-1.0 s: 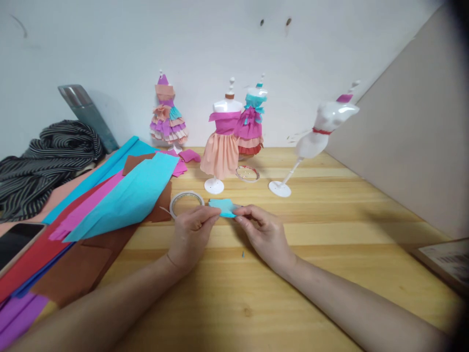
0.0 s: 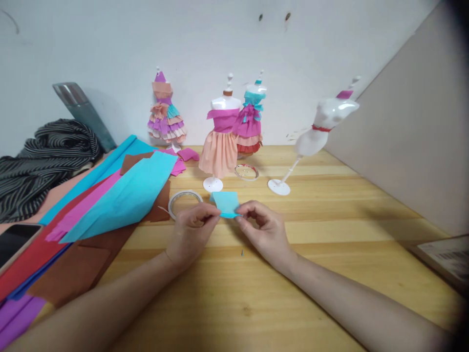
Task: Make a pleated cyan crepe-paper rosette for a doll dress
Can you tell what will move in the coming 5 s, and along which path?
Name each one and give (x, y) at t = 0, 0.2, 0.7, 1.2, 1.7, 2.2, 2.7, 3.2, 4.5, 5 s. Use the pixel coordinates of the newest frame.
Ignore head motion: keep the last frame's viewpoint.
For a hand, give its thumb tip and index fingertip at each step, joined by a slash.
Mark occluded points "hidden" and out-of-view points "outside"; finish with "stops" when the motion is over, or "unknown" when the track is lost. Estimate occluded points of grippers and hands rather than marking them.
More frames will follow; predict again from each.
left hand: (217, 216)/(221, 218) (217, 214)/(223, 216) (216, 214)/(220, 217) (216, 215)/(220, 220) (216, 215)/(221, 210) (214, 213)/(220, 214) (214, 214)/(219, 216) (214, 215)/(219, 209) (217, 214)/(220, 212) (215, 213)/(220, 208)
right hand: (238, 217)/(238, 218) (238, 216)/(233, 213) (237, 215)/(229, 213) (237, 215)/(234, 217) (238, 215)/(233, 211) (237, 214)/(230, 213) (235, 214)/(234, 216) (235, 215)/(229, 209) (235, 215)/(235, 216) (236, 213)/(230, 208)

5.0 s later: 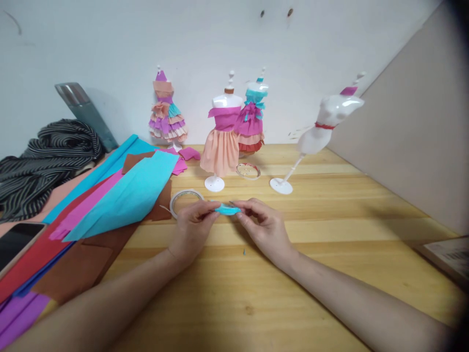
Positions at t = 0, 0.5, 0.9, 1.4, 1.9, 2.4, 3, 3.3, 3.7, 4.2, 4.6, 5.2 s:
right hand: (238, 212)/(231, 207) (237, 213)/(231, 212) (236, 213)/(232, 215) (238, 214)/(236, 215) (238, 215)/(239, 217) (239, 213)/(233, 210) stops

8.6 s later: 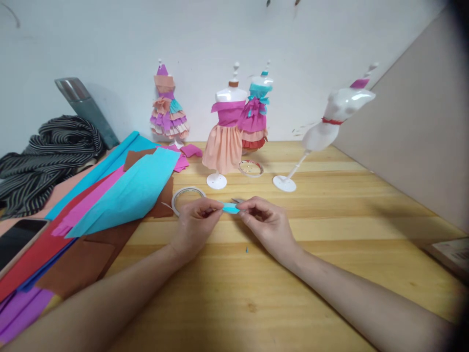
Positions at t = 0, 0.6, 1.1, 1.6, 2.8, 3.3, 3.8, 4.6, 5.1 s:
small cyan crepe-paper piece: (230, 208) (230, 208) (231, 210) (231, 213) (232, 218) (234, 216) (233, 217) (230, 218) (229, 213)
small black-handled snips: (237, 200) (237, 200) (237, 200) (237, 200) (237, 200) (237, 200) (237, 200) (237, 200) (247, 205)
left hand: (221, 211)/(223, 211) (219, 211)/(223, 208) (219, 210)/(223, 212) (222, 215)/(223, 218) (229, 217)/(225, 228) (230, 218)/(229, 224) (231, 220)/(229, 225) (231, 222)/(234, 214) (223, 215)/(228, 215)
right hand: (240, 212)/(237, 211) (239, 210)/(233, 206) (239, 211)/(236, 212) (239, 212)/(239, 216) (237, 218)/(233, 208) (236, 220)/(230, 212) (236, 220)/(232, 217) (235, 216)/(233, 218) (246, 204)/(239, 196)

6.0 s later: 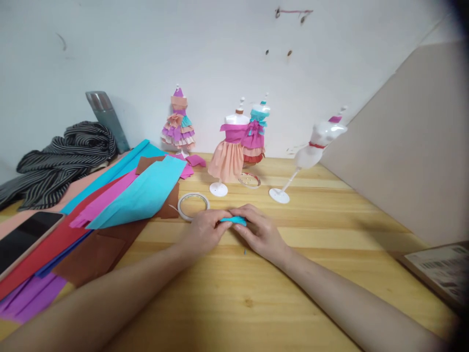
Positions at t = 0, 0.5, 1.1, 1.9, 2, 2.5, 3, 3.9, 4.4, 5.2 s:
small cyan crepe-paper piece: (233, 220) (231, 214) (230, 212) (233, 215) (233, 216) (236, 220) (232, 219) (237, 224) (237, 225) (242, 224)
left hand: (231, 222)/(236, 224) (227, 218)/(234, 217) (224, 215)/(231, 212) (231, 221)/(234, 223) (231, 221)/(233, 223) (232, 223)/(234, 226) (232, 222)/(236, 220) (232, 223)/(226, 238) (232, 223)/(224, 238) (236, 224)/(229, 238)
right hand: (235, 224)/(229, 215) (237, 218)/(242, 220) (236, 219)/(241, 225) (239, 216)/(241, 218) (239, 217)/(238, 210) (235, 224)/(231, 214) (237, 221)/(235, 221) (236, 226)/(230, 222) (235, 227)/(228, 221) (238, 225)/(235, 227)

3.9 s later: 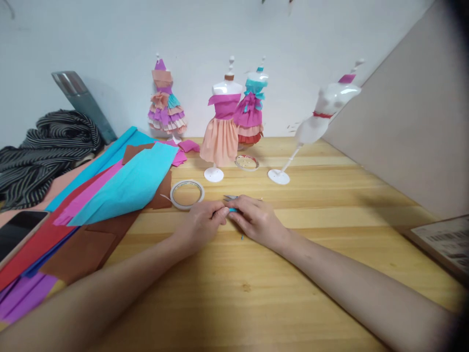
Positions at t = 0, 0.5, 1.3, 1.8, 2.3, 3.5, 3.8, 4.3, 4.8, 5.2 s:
small cyan crepe-paper piece: (232, 210) (232, 211) (237, 210) (228, 208) (229, 209) (234, 209) (228, 213) (226, 217) (222, 225) (221, 227)
left hand: (226, 210)/(221, 225) (226, 210)/(219, 225) (230, 211)/(224, 225) (225, 212)/(225, 219) (226, 212)/(228, 215) (228, 211)/(222, 229) (229, 203)/(224, 224) (233, 212)/(225, 220) (230, 216)/(211, 228) (229, 222)/(219, 231)
right hand: (230, 212)/(224, 209) (229, 214)/(223, 208) (233, 211)/(230, 213) (233, 208)/(232, 212) (232, 209)/(229, 210) (231, 209)/(228, 213) (233, 210)/(230, 214) (231, 212)/(225, 214) (230, 222)/(222, 222) (228, 221)/(221, 221)

